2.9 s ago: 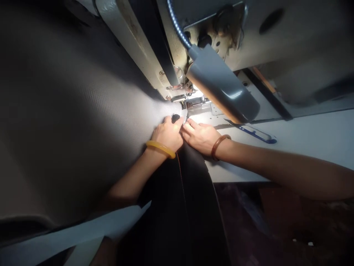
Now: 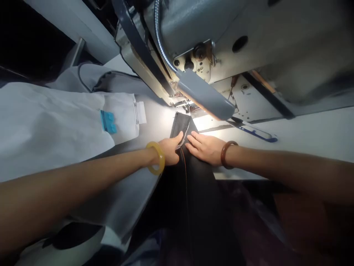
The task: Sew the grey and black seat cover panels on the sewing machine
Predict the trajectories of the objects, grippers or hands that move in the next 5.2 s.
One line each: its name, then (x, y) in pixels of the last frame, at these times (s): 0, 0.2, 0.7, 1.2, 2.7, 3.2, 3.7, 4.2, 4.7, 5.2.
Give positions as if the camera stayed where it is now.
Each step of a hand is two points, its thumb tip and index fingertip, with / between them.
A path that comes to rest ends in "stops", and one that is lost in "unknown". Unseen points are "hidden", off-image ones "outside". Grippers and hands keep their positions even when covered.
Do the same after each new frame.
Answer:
grey seat cover panel with white flap: (136, 144) (136, 145) (141, 146) (139, 136) (142, 153) (142, 151) (142, 148) (142, 146) (144, 139) (141, 146)
black seat cover panel: (194, 199) (197, 198) (202, 199) (197, 197) (205, 196) (201, 195) (195, 189) (187, 182) (189, 184) (205, 191)
left hand: (174, 155)/(181, 132) (178, 155)/(182, 131) (183, 133)/(184, 133) (182, 125)/(186, 117) (184, 158)/(184, 135) unknown
right hand: (198, 152)/(187, 143) (197, 150)/(187, 142) (197, 148)/(188, 141) (196, 148)/(188, 141) (199, 152)/(189, 142) (197, 157)/(188, 148) (196, 151)/(190, 144) (193, 165)/(189, 161) (188, 156)/(190, 155) (193, 161)/(195, 162)

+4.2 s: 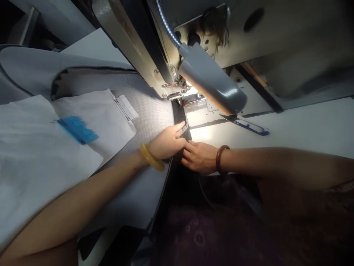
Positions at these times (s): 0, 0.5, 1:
grey seat cover panel with white flap: (130, 146) (131, 138) (129, 147)
black seat cover panel: (184, 181) (185, 183) (202, 187)
left hand: (181, 142)/(186, 124) (181, 135)/(187, 123) (190, 133)/(186, 124)
right hand: (189, 163)/(184, 158) (183, 154)/(184, 152) (188, 159)/(189, 159)

